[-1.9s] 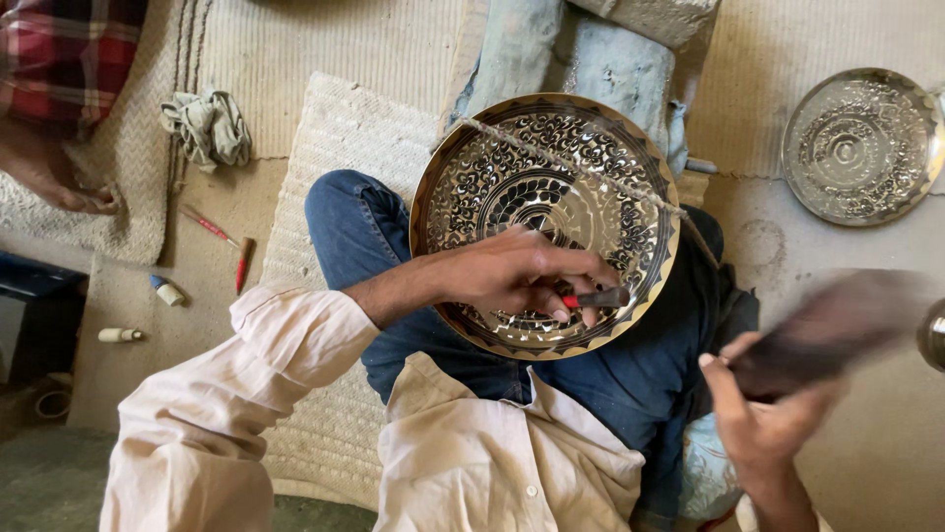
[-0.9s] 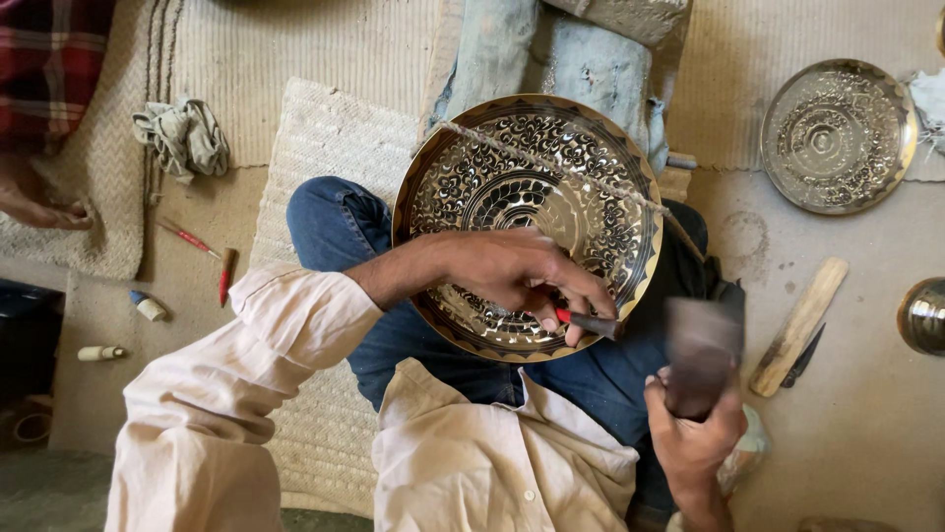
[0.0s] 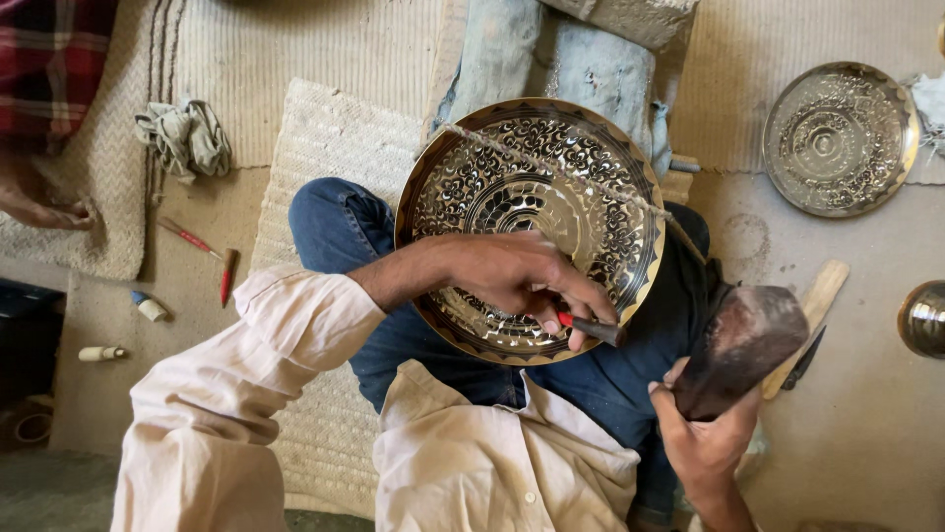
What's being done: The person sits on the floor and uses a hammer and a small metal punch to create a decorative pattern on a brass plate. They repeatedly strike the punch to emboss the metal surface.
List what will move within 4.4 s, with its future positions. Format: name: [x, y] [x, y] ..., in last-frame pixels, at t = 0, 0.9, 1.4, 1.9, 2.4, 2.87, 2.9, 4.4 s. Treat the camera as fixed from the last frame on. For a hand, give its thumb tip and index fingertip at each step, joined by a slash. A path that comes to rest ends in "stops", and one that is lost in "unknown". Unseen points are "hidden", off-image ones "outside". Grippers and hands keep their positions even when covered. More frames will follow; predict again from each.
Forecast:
small metal punch with red band: [591, 327] [591, 325] [587, 317] [598, 259] [608, 264] [603, 270] [601, 270] [603, 335]
dark wooden mallet: [734, 355] [701, 351] [665, 345] [725, 351] [744, 367] [739, 371] [738, 372] [694, 378]
left hand: [552, 335]/[612, 324] [556, 337]/[622, 323] [556, 327]/[613, 315] [580, 278]/[627, 249] [587, 292]/[634, 249] [582, 302]/[627, 248] [580, 303]/[625, 252] [563, 343]/[635, 330]
right hand: [665, 382]/[707, 352] [673, 386]/[701, 349] [679, 383]/[722, 344] [654, 378]/[728, 348] [650, 384]/[695, 376] [651, 396]/[697, 387] [650, 396]/[697, 387] [671, 414]/[721, 382]

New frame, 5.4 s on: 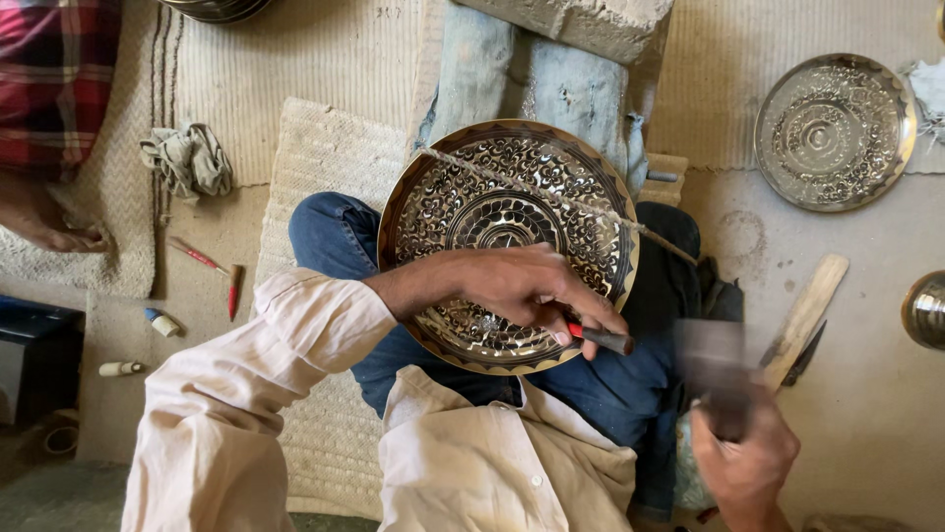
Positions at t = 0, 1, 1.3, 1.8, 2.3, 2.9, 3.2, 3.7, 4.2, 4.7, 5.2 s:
small metal punch with red band: [598, 337] [602, 322] [580, 280] [547, 290] [549, 300] [549, 301] [539, 306] [552, 298] [546, 299] [501, 284] [507, 303]
dark wooden mallet: [718, 377] [806, 396] [709, 343] [659, 300] [657, 291] [663, 290] [669, 314] [679, 275] [674, 304] [666, 302] [661, 274]
left hand: [560, 343]/[628, 333] [565, 334]/[629, 316] [569, 300]/[606, 264] [541, 309]/[560, 265] [540, 316]/[557, 276] [538, 316]/[557, 277] [537, 319]/[552, 292] [544, 315]/[560, 278] [542, 313]/[560, 277] [514, 302]/[503, 264] [516, 319]/[510, 280]
right hand: [694, 408]/[727, 366] [702, 393]/[761, 373] [683, 382]/[740, 337] [676, 334]/[695, 283] [672, 337]/[683, 268] [677, 331]/[684, 260] [677, 334]/[673, 259] [680, 326]/[696, 246] [685, 328]/[681, 256] [687, 322]/[654, 257] [681, 281]/[658, 232]

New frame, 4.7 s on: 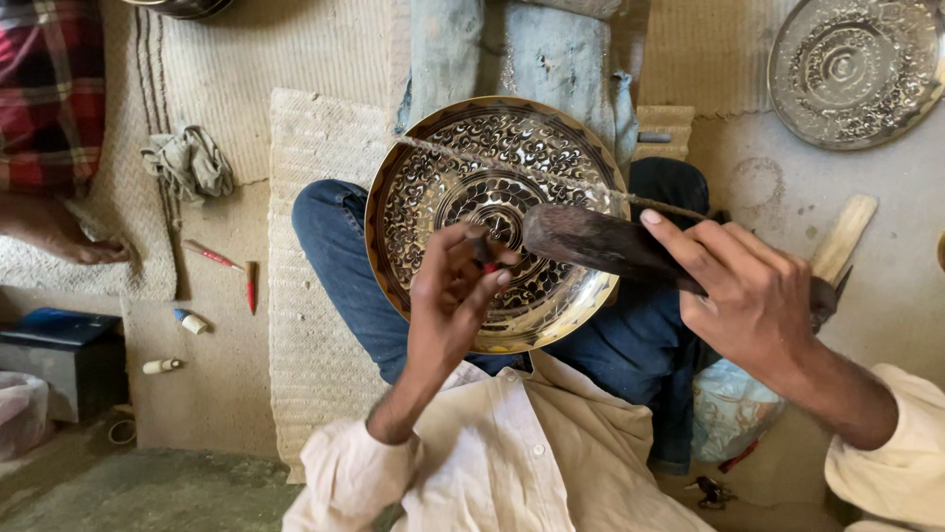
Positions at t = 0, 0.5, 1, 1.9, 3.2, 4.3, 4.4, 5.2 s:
small metal punch with red band: [483, 254] [494, 273] [496, 287] [508, 275] [508, 287] [485, 272] [493, 280] [495, 284]
dark wooden mallet: [667, 259] [657, 233] [655, 255] [633, 212] [660, 253] [729, 264] [726, 255] [622, 234]
left hand: [500, 272]/[483, 233] [505, 287]/[494, 248] [517, 291]/[509, 264] [515, 290]/[513, 256] [514, 294]/[522, 264] [502, 295]/[479, 244] [510, 305]/[493, 253] [508, 302]/[489, 256]
right hand: [695, 276]/[649, 211] [684, 235]/[645, 189] [663, 261]/[622, 200] [661, 256]/[630, 180] [670, 257]/[619, 201] [643, 279]/[677, 260] [647, 287]/[682, 264] [661, 275]/[604, 212]

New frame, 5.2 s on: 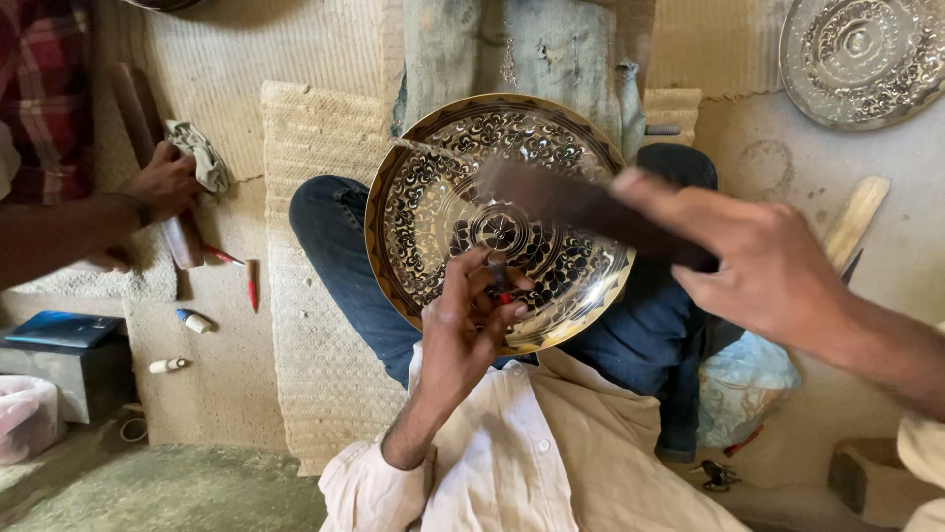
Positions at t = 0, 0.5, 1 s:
dark wooden mallet: [635, 225] [642, 224] [654, 238]
right hand: [677, 267]/[616, 203] [685, 263]/[618, 180] [691, 260]/[610, 184]

